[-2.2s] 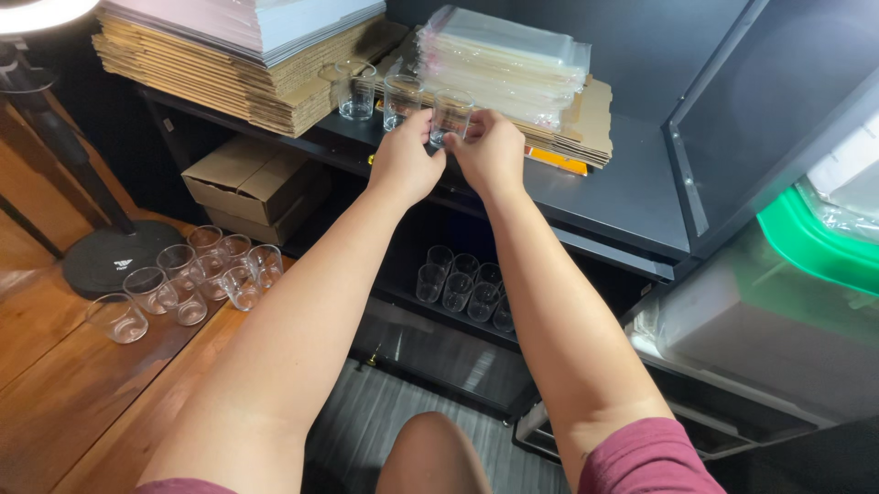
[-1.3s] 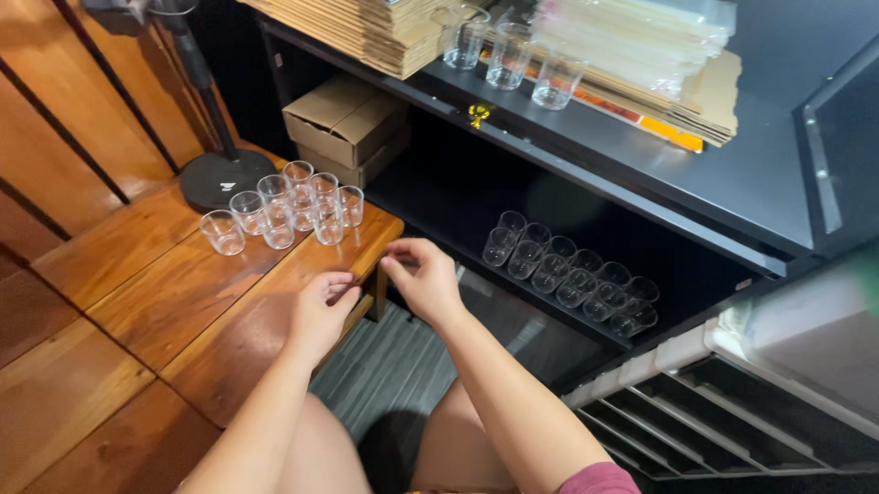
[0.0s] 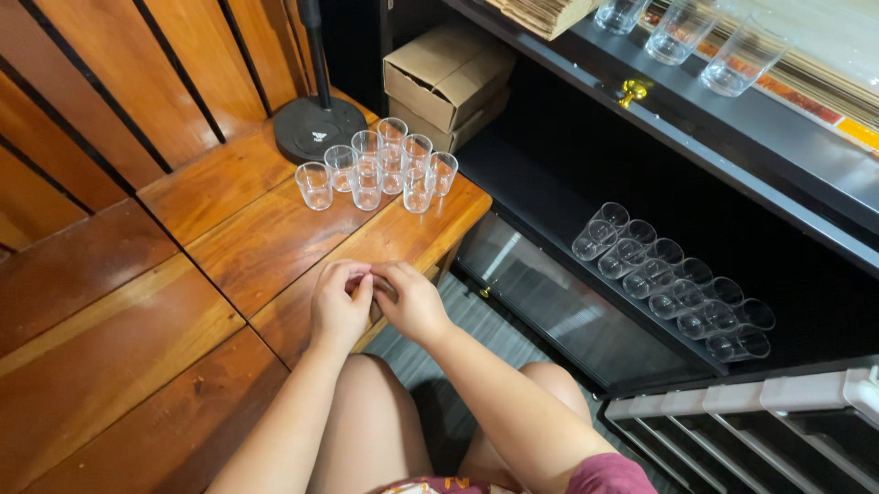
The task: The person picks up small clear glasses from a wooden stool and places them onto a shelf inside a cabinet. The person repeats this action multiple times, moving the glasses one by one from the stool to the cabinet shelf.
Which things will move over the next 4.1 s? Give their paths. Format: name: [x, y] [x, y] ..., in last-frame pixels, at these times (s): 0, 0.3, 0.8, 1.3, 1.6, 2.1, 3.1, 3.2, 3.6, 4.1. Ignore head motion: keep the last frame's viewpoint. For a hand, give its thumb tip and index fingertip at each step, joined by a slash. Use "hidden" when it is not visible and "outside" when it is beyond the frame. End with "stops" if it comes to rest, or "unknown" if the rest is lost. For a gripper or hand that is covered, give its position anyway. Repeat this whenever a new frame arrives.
small clear glass: [365, 185] [365, 185] [365, 185] [365, 185] [368, 185] [375, 211] [586, 85] [618, 55] outside [652, 2]
left hand: [370, 278]/[369, 268] [380, 284]/[378, 278] [375, 268]/[363, 271] [363, 215]/[349, 198] [370, 210]/[349, 186] [383, 226]/[360, 209] [570, 111]/[558, 77] [597, 84]/[592, 48] [631, 30]/outside [621, 35]/outside
right hand: [373, 292]/[368, 271] [378, 293]/[370, 270] [374, 292]/[373, 268] [377, 220]/[396, 196] [376, 212]/[388, 182] [375, 227]/[393, 203] [562, 115]/[611, 84] [589, 87]/[642, 55] [632, 37]/[685, 3] [630, 39]/[686, 6]

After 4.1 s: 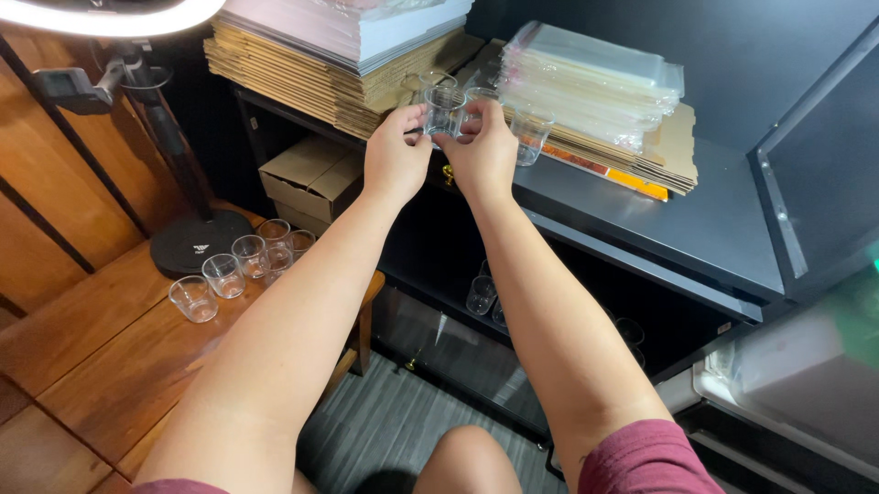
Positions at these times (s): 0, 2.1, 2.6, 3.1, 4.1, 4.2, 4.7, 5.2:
left hand: [429, 136]/[426, 107] [342, 431]/[338, 409] [348, 437]/[347, 418] [357, 439]/[348, 442] [329, 368]/[327, 371] [327, 351]/[322, 346] [303, 304]/[291, 296] [308, 309]/[294, 287]
right hand: [436, 139]/[470, 111] outside outside outside [291, 416]/[269, 427] [299, 399]/[278, 403] [325, 313]/[336, 279] [318, 312]/[328, 277]

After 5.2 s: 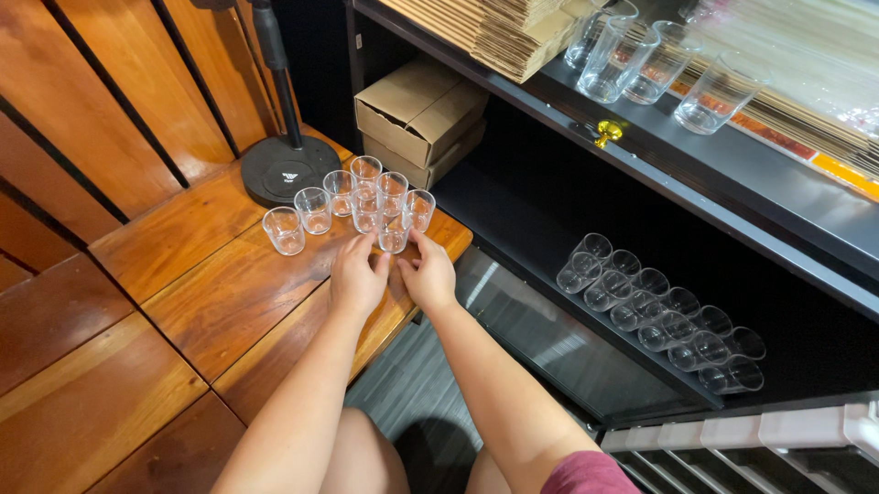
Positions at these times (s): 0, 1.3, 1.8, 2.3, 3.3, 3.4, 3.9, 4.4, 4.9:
small clear glass: [393, 229] [395, 240] [421, 239] [561, 174] [687, 82] [687, 82] [693, 82] [690, 91] [690, 91]
left hand: [388, 256]/[377, 232] [394, 262]/[376, 230] [419, 260]/[401, 226] [548, 202]/[523, 164] [669, 111]/[650, 76] [667, 110]/[648, 75] [665, 116]/[648, 79] [646, 128]/[653, 86] [547, 211]/[540, 173]
right hand: [400, 262]/[413, 227] [392, 262]/[410, 235] [417, 261]/[436, 233] [532, 207]/[569, 169] [665, 119]/[700, 89] [669, 118]/[701, 91] [671, 122]/[710, 95] [703, 136]/[719, 114] [627, 175]/[642, 176]

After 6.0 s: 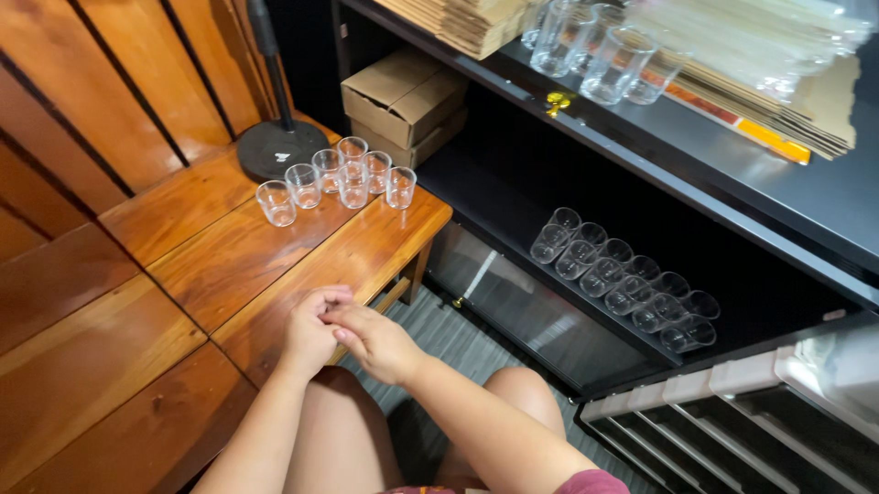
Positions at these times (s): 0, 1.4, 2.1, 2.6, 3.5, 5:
left hand: [347, 325]/[350, 300] [339, 316]/[344, 309] [337, 307]/[348, 287] [257, 226]/[253, 215] [283, 233]/[258, 197] [289, 240]/[269, 211]
right hand: [334, 329]/[316, 315] [339, 348]/[330, 320] [337, 322]/[325, 298] [314, 247]/[313, 222] [284, 240]/[293, 207] [291, 239]/[299, 209]

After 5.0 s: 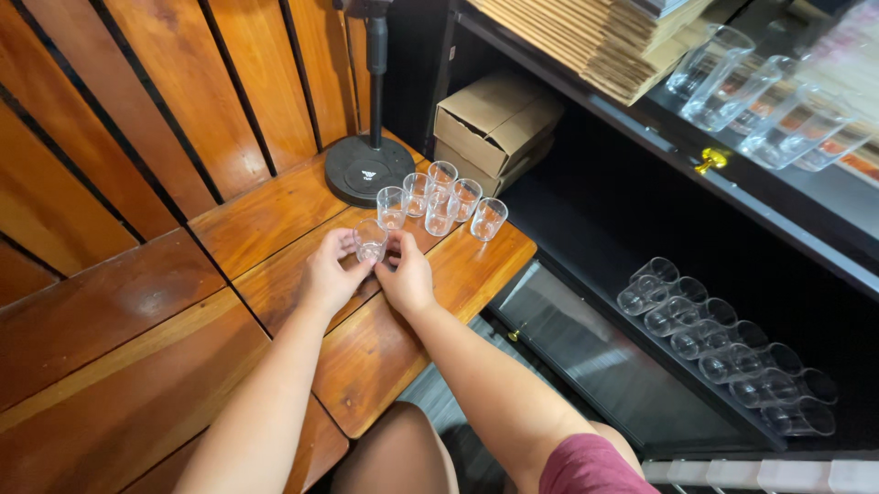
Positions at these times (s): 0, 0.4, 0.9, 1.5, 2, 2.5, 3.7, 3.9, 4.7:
small clear glass: [369, 243] [396, 237] [552, 230] [876, 219] outside outside outside stops
left hand: [373, 264]/[356, 233] [399, 261]/[376, 228] [551, 259]/[523, 222] [876, 259]/[840, 212] outside outside/[869, 160] [805, 282]/[845, 215] [671, 313]/[712, 262] [414, 351]/[423, 328]
right hand: [376, 264]/[387, 234] [400, 262]/[417, 231] [538, 264]/[572, 224] [832, 248]/outside outside [869, 199]/outside [823, 252]/[870, 225] [685, 302]/[704, 273] [437, 394]/[430, 338]

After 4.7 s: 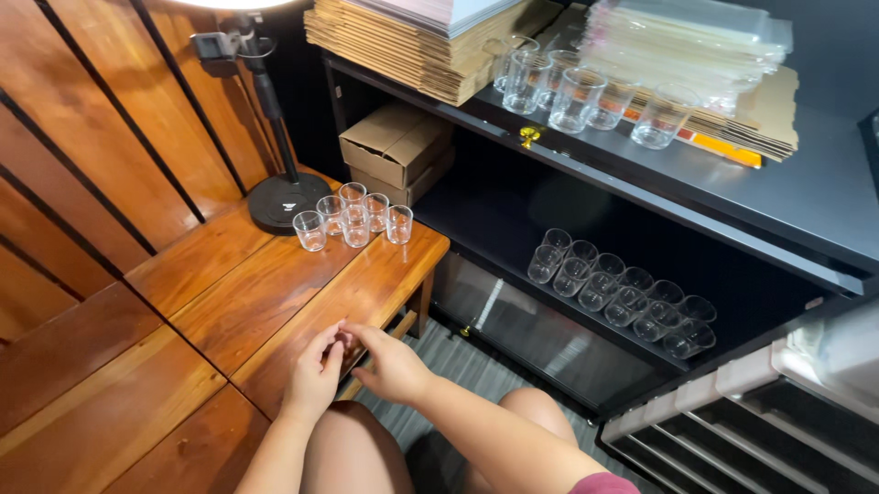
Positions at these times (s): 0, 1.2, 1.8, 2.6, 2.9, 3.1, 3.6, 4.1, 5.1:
small clear glass: [398, 224] [398, 224] [398, 224] [398, 224] [398, 224] [398, 224] [399, 224] [404, 230] [594, 143]
left hand: [338, 344]/[344, 323] [348, 351]/[344, 321] [352, 352]/[341, 319] [351, 349]/[344, 327] [372, 323]/[368, 311] [391, 284]/[387, 271] [406, 251]/[384, 230] [416, 248]/[391, 229] [605, 193]/[568, 134]
right hand: [358, 375]/[343, 325] [357, 376]/[340, 325] [356, 376]/[340, 328] [358, 379]/[344, 334] [371, 338]/[365, 315] [392, 285]/[392, 273] [398, 244]/[416, 220] [398, 247]/[413, 227] [568, 166]/[609, 140]

